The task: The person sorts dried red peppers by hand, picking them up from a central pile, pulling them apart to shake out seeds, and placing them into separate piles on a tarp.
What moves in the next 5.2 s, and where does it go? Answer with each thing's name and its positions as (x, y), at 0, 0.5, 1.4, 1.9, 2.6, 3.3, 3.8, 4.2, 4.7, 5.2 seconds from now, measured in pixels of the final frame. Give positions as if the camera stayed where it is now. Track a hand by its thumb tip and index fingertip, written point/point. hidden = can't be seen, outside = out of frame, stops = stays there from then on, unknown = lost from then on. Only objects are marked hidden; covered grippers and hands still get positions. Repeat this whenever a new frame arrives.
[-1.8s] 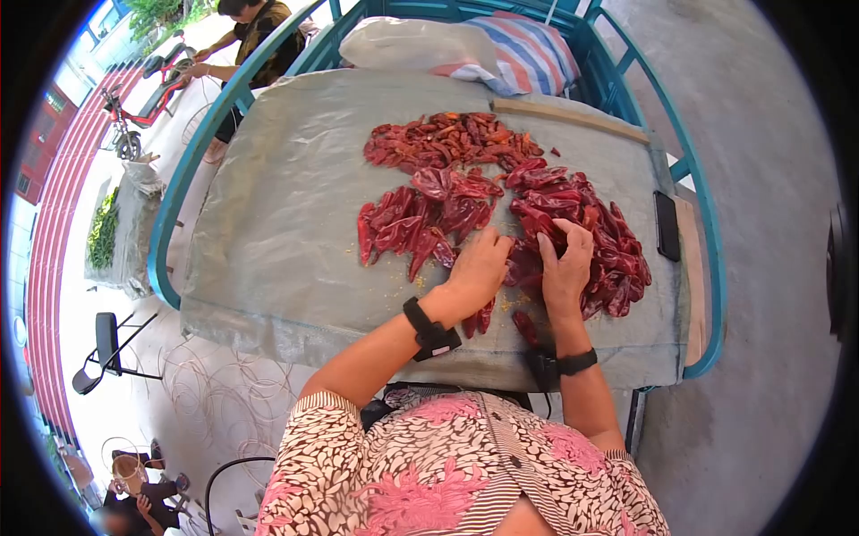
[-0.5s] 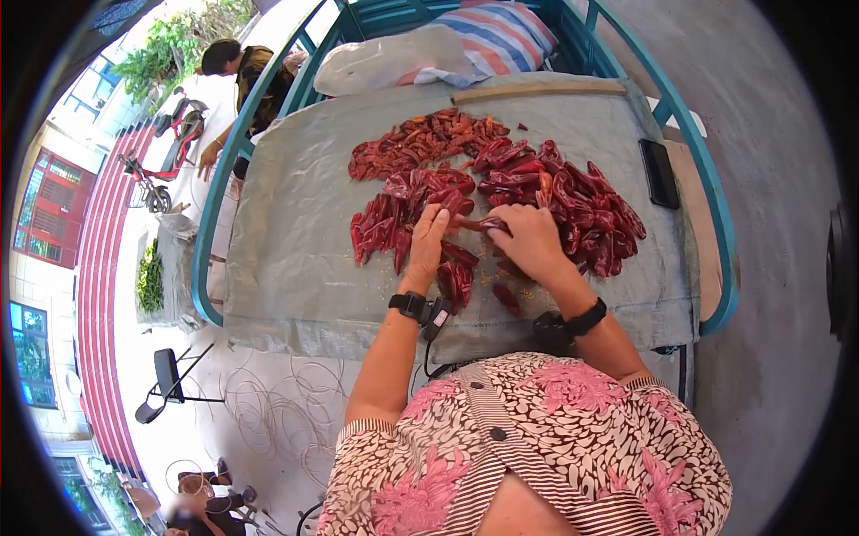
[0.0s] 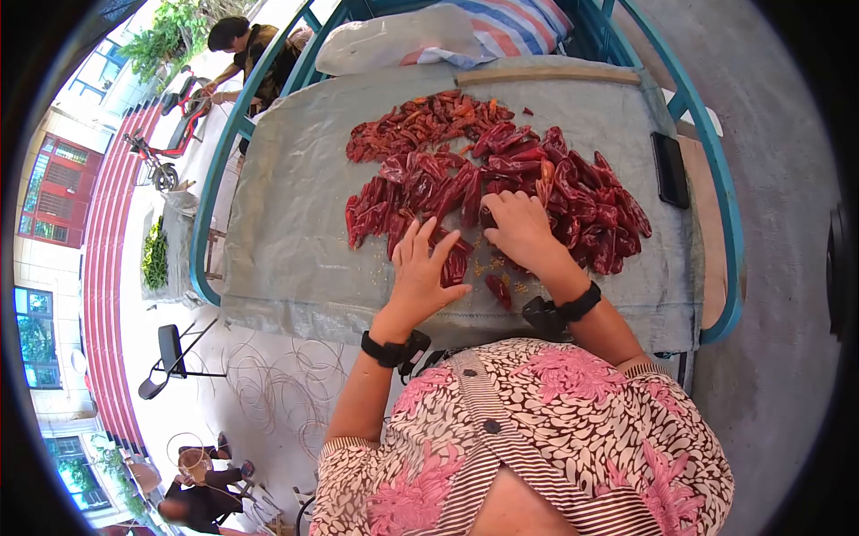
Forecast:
flat dried red pepper: hidden hidden hidden (490, 228) (444, 207) hidden hidden hidden hidden hidden
left hand: (461, 283)/(457, 234) (476, 260)/(479, 238) (447, 233)/(439, 215) (481, 243)/(476, 213) (453, 217)/(436, 200) (446, 212)/(430, 186) (454, 208)/(445, 206) (456, 216)/(442, 190) (432, 197)/(427, 179) (451, 211)/(423, 178)
right hand: (492, 229)/(489, 206) (500, 215)/(493, 192) (532, 235)/(527, 213) (517, 226)/(515, 198) (496, 209)/(501, 180) (510, 206)/(508, 187) (496, 197)/(495, 175) (510, 184)/(507, 165) (459, 214)/(462, 198) (503, 187)/(494, 142)

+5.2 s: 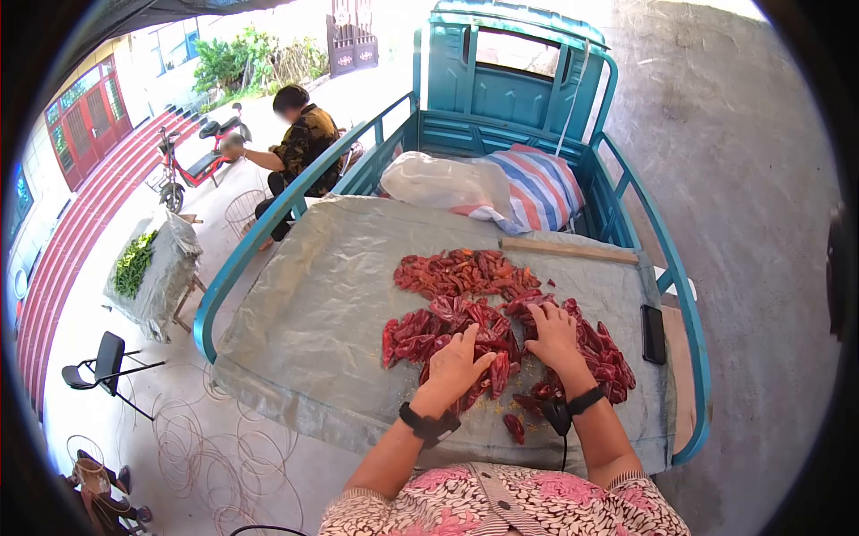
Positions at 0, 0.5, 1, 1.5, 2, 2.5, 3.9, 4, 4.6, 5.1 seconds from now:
curved dried red pepper: hidden hidden hidden (521, 322) (510, 340) hidden hidden hidden hidden hidden
left hand: (492, 355)/(473, 322) (495, 363)/(485, 329) (494, 363)/(485, 329) (504, 340)/(491, 308) (490, 332)/(485, 335) (484, 322)/(478, 329) (510, 368)/(518, 346) (511, 371)/(516, 347) (508, 386)/(519, 350) (505, 389)/(518, 350)
right hand: (528, 343)/(531, 304) (528, 332)/(530, 312) (528, 335)/(525, 314) (525, 331)/(524, 309) (507, 359)/(511, 328) (527, 355)/(539, 333) (541, 312)/(539, 290) (538, 309)/(535, 287) (556, 307)/(559, 286) (553, 331)/(560, 309)

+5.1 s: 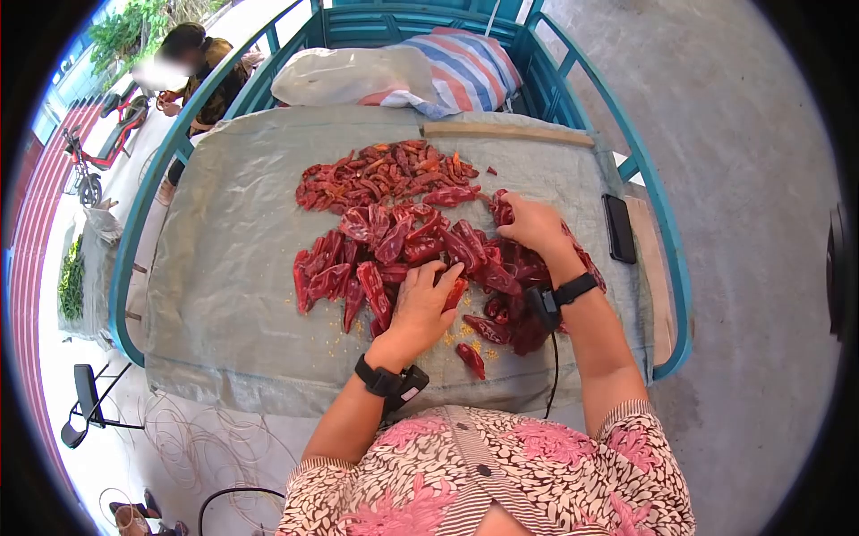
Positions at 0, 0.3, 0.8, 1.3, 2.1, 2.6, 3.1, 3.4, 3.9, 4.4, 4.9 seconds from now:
wrinkled dried red pepper: (502, 209) (503, 224) (505, 222) (506, 194) (489, 235) stops
left hand: (451, 313)/(459, 265) (458, 296)/(454, 252) (449, 267)/(450, 257) (464, 283)/(467, 270) (468, 289)/(475, 279) (474, 281)/(467, 253) (462, 280)/(463, 257) (479, 287)/(470, 244) (470, 282)/(469, 262) (459, 280)/(464, 257) (477, 280)/(475, 260)
right hand: (501, 231)/(506, 204) (494, 233)/(496, 205) (513, 230)/(516, 212) (514, 219)/(513, 207) (521, 247)/(515, 233) (488, 271)/(477, 261) (490, 272)/(503, 238) (488, 272)/(495, 243) (509, 264)/(506, 249) (507, 279)/(509, 253) (493, 274)/(501, 253)

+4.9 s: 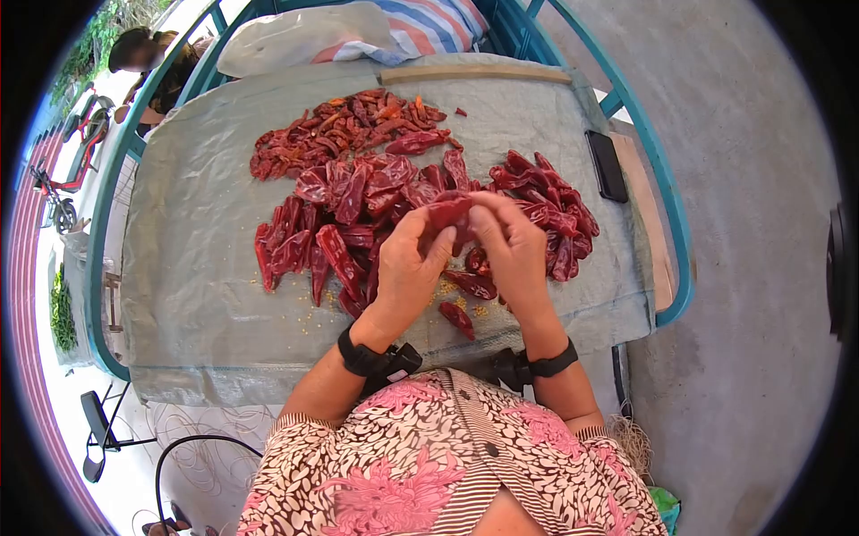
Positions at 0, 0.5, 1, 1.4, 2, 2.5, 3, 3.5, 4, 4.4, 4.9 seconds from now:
glossy dried red pepper: hidden hidden (488, 188) (447, 219) (428, 202) (396, 202) stops
crumpled dried red pepper: hidden hidden hidden hidden hidden (479, 224) (459, 230) (464, 227) hidden hidden hidden
pointed dried red pepper: hidden hidden hidden hidden hidden hidden hidden hidden hidden (469, 244) (467, 216)
left hand: (452, 230)/(447, 207) (437, 231)/(432, 193) (441, 232)/(441, 202) (445, 231)/(443, 199) (444, 225)/(412, 174) (482, 251)/(457, 193) (472, 249)/(463, 214) (451, 237)/(443, 217) (450, 235)/(436, 221) (481, 257)/(464, 219) (464, 240)/(449, 204)
right hand: (470, 220)/(476, 196) (478, 211)/(495, 167) (493, 190)/(501, 158) (469, 221)/(482, 179) (513, 180)/(511, 165) (505, 195)/(477, 183) (484, 219)/(478, 203) (496, 217)/(491, 208) (499, 220)/(499, 203) (548, 180)/(533, 173) (537, 220)/(528, 196)

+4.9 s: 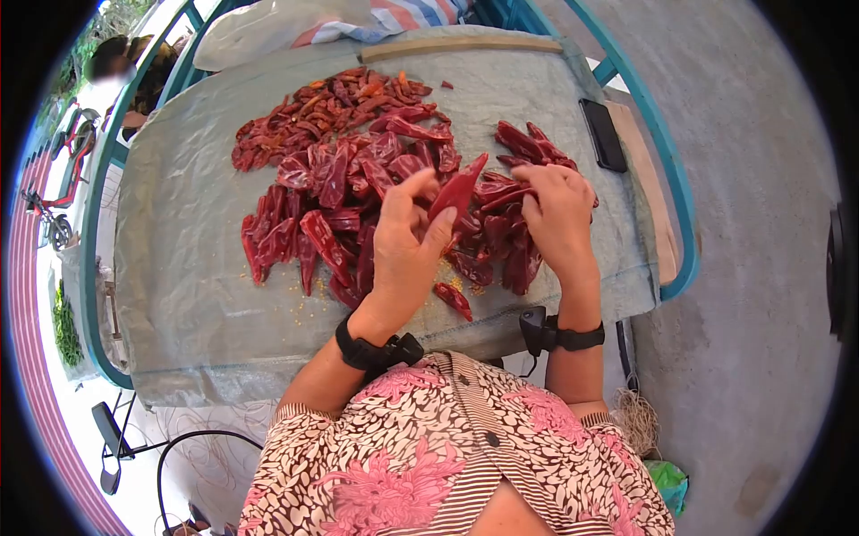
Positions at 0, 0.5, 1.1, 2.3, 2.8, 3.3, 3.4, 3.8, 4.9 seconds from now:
long dried red pepper: (507, 198) (503, 197) (495, 206) (456, 181) hidden hidden hidden hidden hidden
plump dried red pepper: hidden hidden hidden (481, 224) (478, 214) (473, 205) (466, 201) (454, 193) hidden
thin dark red dried pepper: hidden hidden hidden hidden hidden (501, 231) (500, 225) (466, 220) hidden
left hand: (454, 218)/(436, 181) (453, 222)/(452, 194) (467, 229)/(465, 203) (459, 230)/(458, 199) (458, 229)/(457, 200) (471, 227)/(469, 199) (458, 218)/(458, 195) (446, 211)/(443, 197) (457, 225)/(454, 180)
right hand: (533, 193)/(521, 168) (533, 194)/(524, 182) (513, 203)/(514, 177) (487, 249)/(485, 205) (487, 238)/(492, 198) (475, 235)/(481, 191) (477, 229)/(481, 192) (494, 213)/(498, 190) (556, 201)/(568, 174)

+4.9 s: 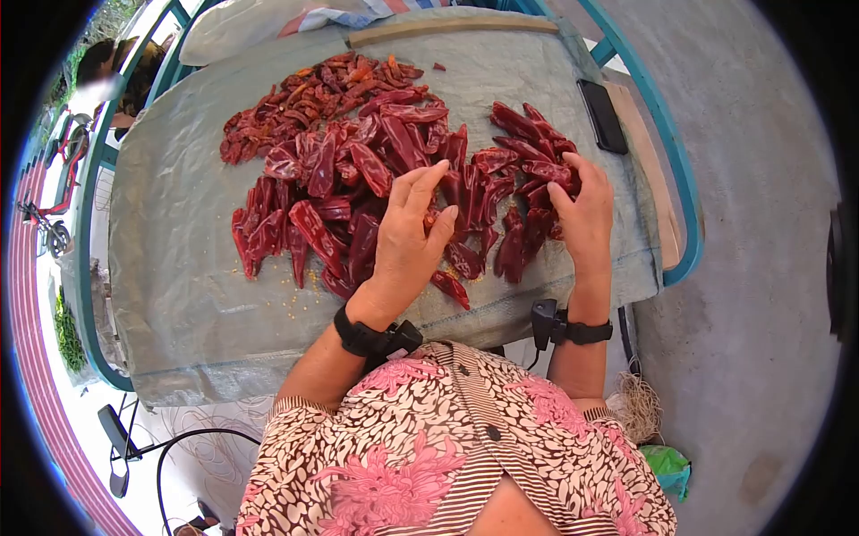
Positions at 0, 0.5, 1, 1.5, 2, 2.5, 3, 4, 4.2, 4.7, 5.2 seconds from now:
large smooth dried red pepper: (544, 172) (531, 156) (442, 172) (413, 163) (413, 163) (413, 163) hidden hidden hidden hidden hidden
thick dried red pepper: hidden (512, 119) (512, 119) (512, 119) (512, 119) (504, 121) (459, 181) (440, 151) hidden hidden hidden
tapered dried red pepper: hidden hidden hidden hidden hidden hidden hidden (495, 172) (469, 181) (448, 176) (428, 165)
left hand: (451, 211)/(447, 163) (452, 212)/(453, 176) (429, 202)/(409, 155) (433, 194)/(406, 155) (438, 200)/(431, 170) (441, 201)/(438, 174) (453, 198)/(431, 148) (465, 218)/(454, 167) (468, 219)/(450, 164) (450, 208)/(428, 149) (439, 202)/(437, 170)
right hand: (555, 183)/(567, 155) (549, 172)/(549, 167) (511, 165)/(498, 142) (502, 165)/(487, 149) (508, 134)/(525, 91) (507, 148)/(513, 108) (471, 203)/(458, 149) (530, 130)/(498, 129) (515, 142)/(477, 144) (548, 174)/(558, 142) (546, 211)/(545, 176)

